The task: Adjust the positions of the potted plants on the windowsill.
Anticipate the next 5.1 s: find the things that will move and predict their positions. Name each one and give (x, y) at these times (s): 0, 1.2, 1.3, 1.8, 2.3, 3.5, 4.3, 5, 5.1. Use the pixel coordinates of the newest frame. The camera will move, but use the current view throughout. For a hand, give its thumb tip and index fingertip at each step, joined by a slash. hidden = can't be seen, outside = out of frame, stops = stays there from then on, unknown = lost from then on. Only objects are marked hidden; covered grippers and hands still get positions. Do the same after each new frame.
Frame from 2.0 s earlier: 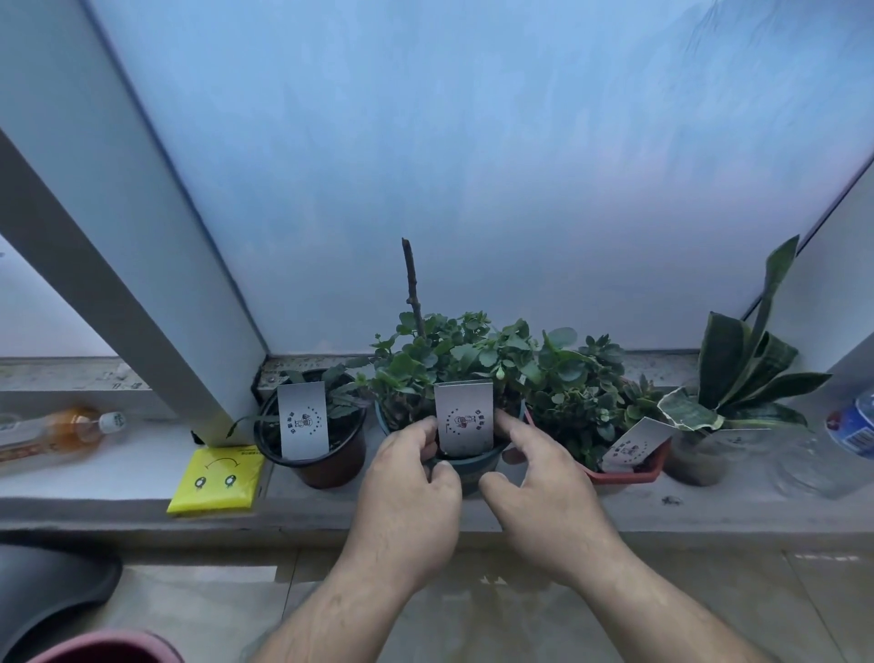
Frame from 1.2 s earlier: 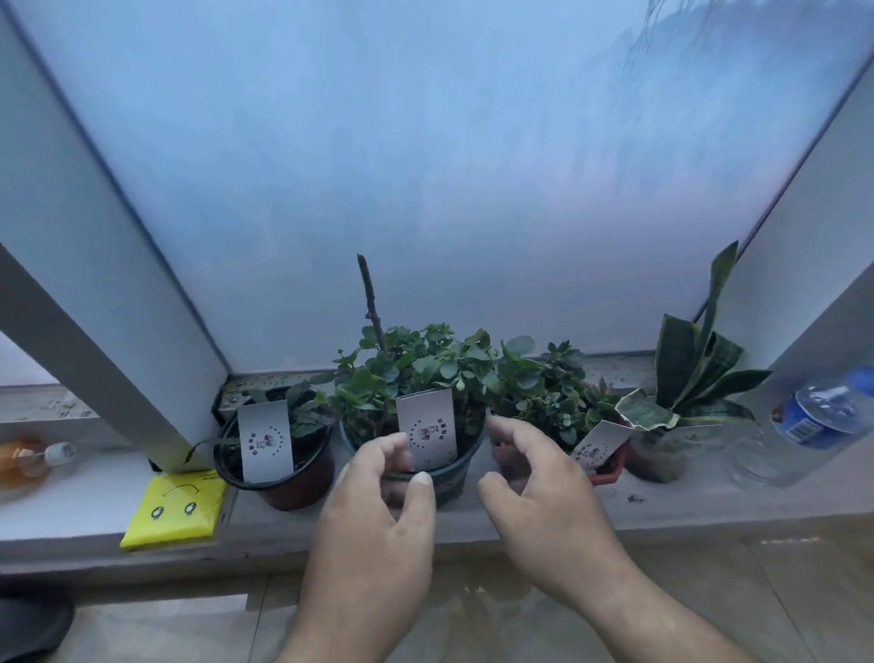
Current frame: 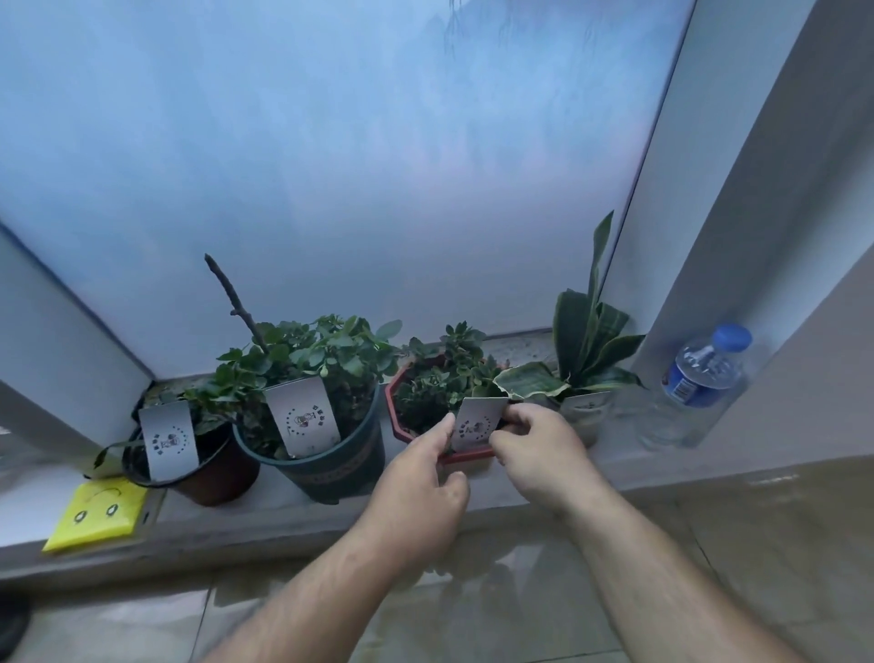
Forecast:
white plant label card with folded base: (477, 424) (463, 417) stops
left hand: (457, 468)/(451, 401) (449, 467)/(443, 405) (447, 467)/(442, 404) (429, 470)/(422, 411) (435, 465)/(439, 413) (440, 466)/(443, 424) (433, 464)/(427, 416) (512, 362)/(504, 316) (543, 374)/(545, 335)
right hand: (496, 436)/(483, 440) (480, 442)/(465, 439) (475, 443)/(461, 437) (488, 447)/(497, 463) (479, 439)/(458, 432) (478, 446)/(468, 440) (478, 449)/(468, 435) (633, 367)/(621, 363) (645, 391)/(633, 374)

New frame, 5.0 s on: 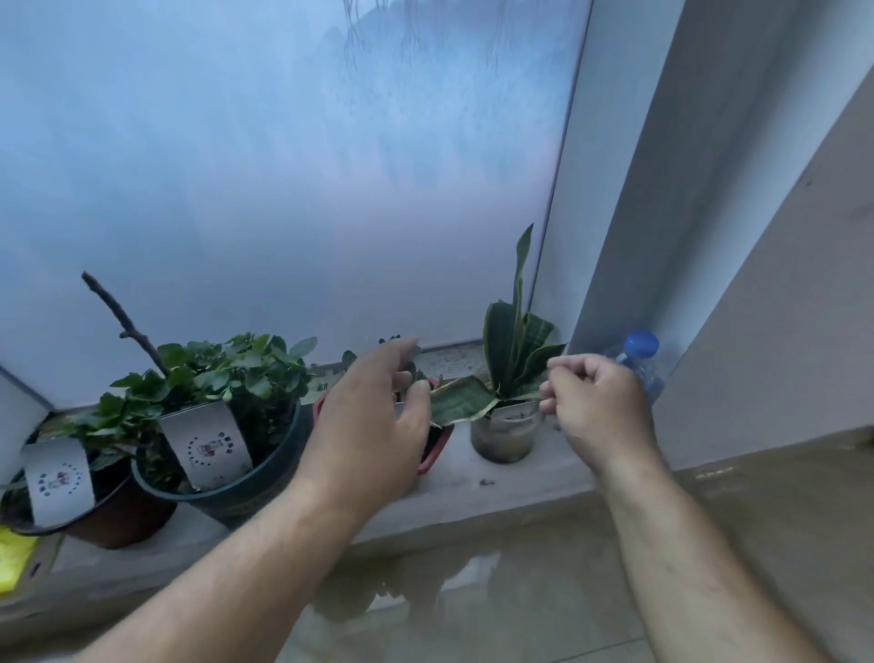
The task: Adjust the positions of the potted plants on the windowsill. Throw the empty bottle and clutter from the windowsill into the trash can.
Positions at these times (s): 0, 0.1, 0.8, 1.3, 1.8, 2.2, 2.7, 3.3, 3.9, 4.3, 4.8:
clear water bottle with blue cap: (638, 369) (638, 369) (638, 369) (638, 369) (638, 369) (638, 369) (638, 369) (612, 386) (545, 410) outside outside
left hand: (423, 377)/(417, 331) (458, 388)/(461, 348) (516, 459)/(497, 403) (498, 465)/(489, 414) (498, 467)/(493, 405) (505, 464)/(495, 403) (496, 472)/(490, 408) (464, 387)/(455, 336) (274, 410)/(278, 350) outside outside
right hand: (550, 376)/(538, 373) (566, 399)/(555, 383) (538, 433)/(531, 400) (534, 436)/(534, 394) (529, 437)/(533, 392) (534, 433)/(536, 391) (538, 433)/(545, 395) (621, 366)/(643, 322) (504, 339)/(514, 314) outside outside

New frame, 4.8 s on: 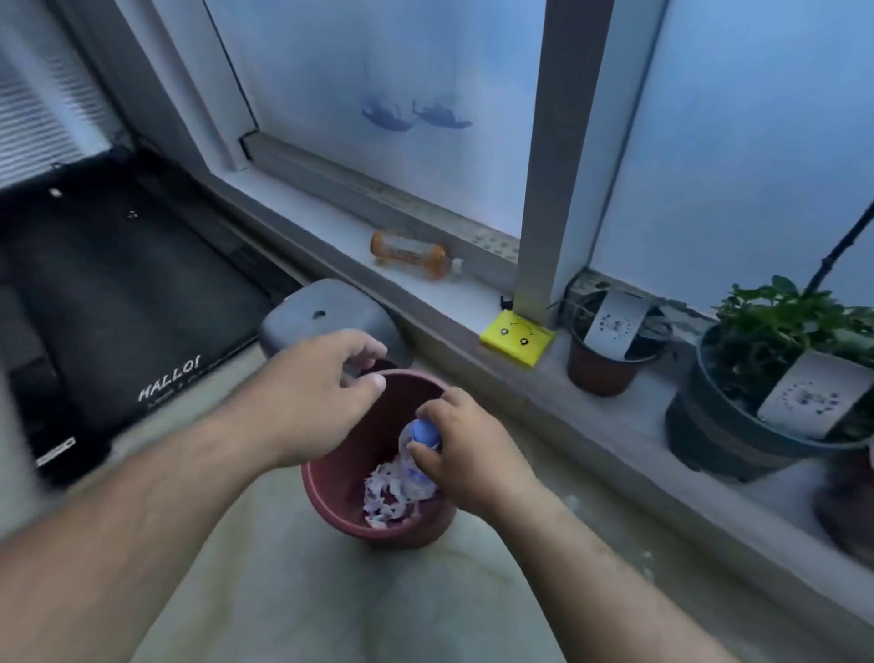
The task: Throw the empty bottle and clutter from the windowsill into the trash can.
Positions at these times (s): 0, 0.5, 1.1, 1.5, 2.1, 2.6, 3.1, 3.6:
clear water bottle with blue cap: (415, 461) (379, 472) stops
yellow smiley tissue pack: (516, 336) (516, 336) (515, 338) (503, 328) (395, 437) stops
dark red plastic trash can: (382, 465) (382, 465) (382, 465) (382, 465) (382, 465) (384, 457) (420, 420) (451, 388)
left hand: (385, 376)/(393, 352) (387, 288)/(396, 274) (373, 275)/(382, 265) (386, 275)/(395, 268) (385, 280)/(395, 270) (319, 410)/(329, 415) (362, 373)/(374, 378) (393, 350)/(407, 351)
right hand: (412, 439)/(418, 420) (469, 360)/(490, 349) (524, 343)/(537, 359) (512, 329)/(526, 339) (451, 419)/(455, 405) (460, 494)/(450, 503) (497, 447)/(479, 449) (530, 410)/(513, 408)

